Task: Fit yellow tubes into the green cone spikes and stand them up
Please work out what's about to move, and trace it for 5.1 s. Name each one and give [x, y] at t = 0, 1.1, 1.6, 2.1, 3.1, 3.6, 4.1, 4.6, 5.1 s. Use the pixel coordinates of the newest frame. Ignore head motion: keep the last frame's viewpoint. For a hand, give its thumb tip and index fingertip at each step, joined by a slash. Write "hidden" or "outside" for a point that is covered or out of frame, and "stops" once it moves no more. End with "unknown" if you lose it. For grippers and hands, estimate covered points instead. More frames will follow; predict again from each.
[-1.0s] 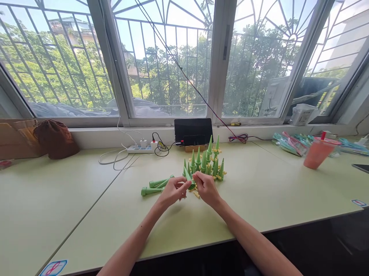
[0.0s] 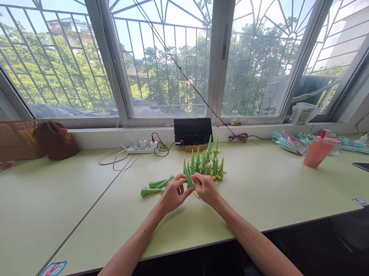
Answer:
left hand: [194, 189]/[191, 188] [187, 184]/[192, 179] [189, 178]/[189, 186] [193, 184]/[188, 191] [189, 185]/[194, 180] [186, 177]/[186, 176] [191, 179]/[188, 187] [192, 185]/[189, 184] [190, 186]/[194, 181]

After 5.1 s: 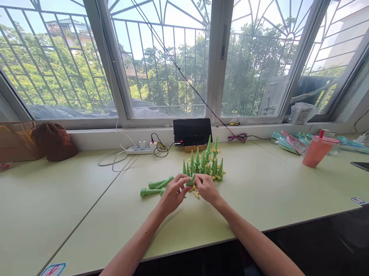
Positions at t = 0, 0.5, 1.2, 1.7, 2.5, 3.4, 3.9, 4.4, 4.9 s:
left hand: [190, 186]/[193, 181] [191, 184]/[191, 176] [193, 185]/[189, 190] [193, 187]/[190, 183] [187, 176]/[187, 186] [193, 186]/[191, 182] [192, 184]/[192, 180] [188, 178]/[189, 177] [190, 179]/[192, 183]
right hand: [194, 175]/[199, 185] [196, 172]/[200, 183] [195, 173]/[200, 184] [194, 173]/[198, 184] [196, 173]/[201, 183] [195, 174]/[201, 184] [195, 173]/[201, 184] [186, 183]/[192, 188] [187, 184]/[193, 190]

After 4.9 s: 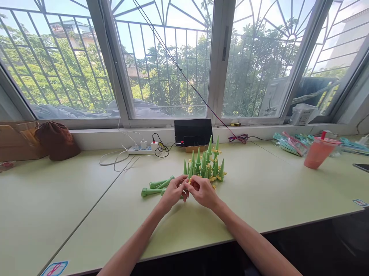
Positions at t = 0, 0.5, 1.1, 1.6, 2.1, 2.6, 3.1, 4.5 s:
green cone spike: [190, 176] [190, 176] [190, 177] [190, 177] [190, 176] [190, 176] [189, 175] [180, 172]
small yellow tube valve: [190, 182] [190, 182] [190, 182] [190, 182] [190, 181] [190, 181] [190, 181] [186, 174]
left hand: [191, 179]/[193, 183] [192, 180]/[192, 186] [192, 180]/[192, 186] [192, 182]/[193, 188] [191, 178]/[189, 187] [191, 177]/[190, 186] [190, 176]/[190, 183] [186, 175]/[183, 179]

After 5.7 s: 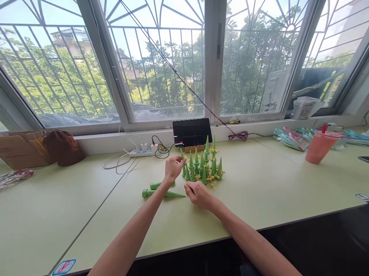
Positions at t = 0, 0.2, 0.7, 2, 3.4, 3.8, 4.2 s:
green cone spike: [165, 194] [165, 194] [165, 194] [172, 195] [177, 188] [181, 186] [184, 182]
left hand: [186, 158]/[184, 162] [187, 160]/[185, 165] [187, 161]/[184, 165] [166, 175]/[166, 179] [160, 169]/[164, 175] [167, 172]/[169, 175] [183, 186]/[187, 181]
right hand: [186, 187]/[191, 195] [186, 188]/[191, 196] [186, 188]/[192, 195] [182, 195]/[179, 191] [188, 180]/[188, 184] [190, 178]/[189, 182] [193, 176]/[191, 179]

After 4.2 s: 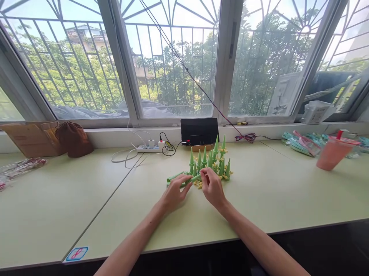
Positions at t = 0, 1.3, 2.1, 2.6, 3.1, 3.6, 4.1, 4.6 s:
green cone spike: [194, 179] [188, 175] [188, 174] [188, 174] [189, 174] [189, 174] stops
left hand: [192, 183]/[195, 178] [193, 183]/[189, 183] [193, 182]/[190, 182] [193, 183]/[193, 181] [193, 183]/[193, 182] stops
right hand: [203, 174]/[200, 176] [203, 185]/[198, 184] [202, 187]/[199, 186] [202, 187]/[200, 188] [200, 188]/[199, 189] [199, 183]/[198, 185] [200, 176]/[197, 179] [196, 177]/[194, 178]

